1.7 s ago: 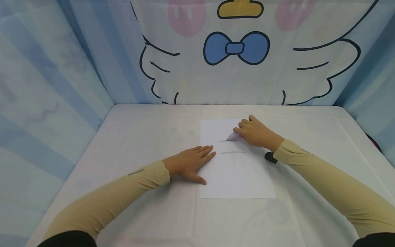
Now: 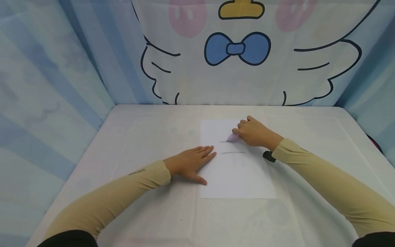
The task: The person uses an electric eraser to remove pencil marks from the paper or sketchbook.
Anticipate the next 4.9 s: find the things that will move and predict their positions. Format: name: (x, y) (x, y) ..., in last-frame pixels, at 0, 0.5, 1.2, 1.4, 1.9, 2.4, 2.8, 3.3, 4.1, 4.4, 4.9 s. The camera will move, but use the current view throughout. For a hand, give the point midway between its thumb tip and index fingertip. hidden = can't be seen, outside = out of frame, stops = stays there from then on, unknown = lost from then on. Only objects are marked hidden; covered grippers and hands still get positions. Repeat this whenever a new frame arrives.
right hand: (238, 136) (238, 136) (237, 136) (237, 136) (237, 136) (236, 136) (236, 136) (234, 136) (234, 136) (233, 135) (230, 136)

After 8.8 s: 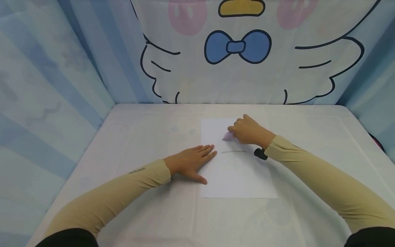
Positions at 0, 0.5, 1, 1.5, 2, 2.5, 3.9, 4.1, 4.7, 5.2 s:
purple electric eraser: (229, 136) (230, 137) (234, 137) (238, 135) (255, 146) (254, 148) (253, 147) (252, 149) (252, 146) (254, 143)
right hand: (234, 136) (234, 135) (238, 136) (245, 137) (261, 146) (260, 147) (258, 146) (257, 146) (257, 145) (260, 143)

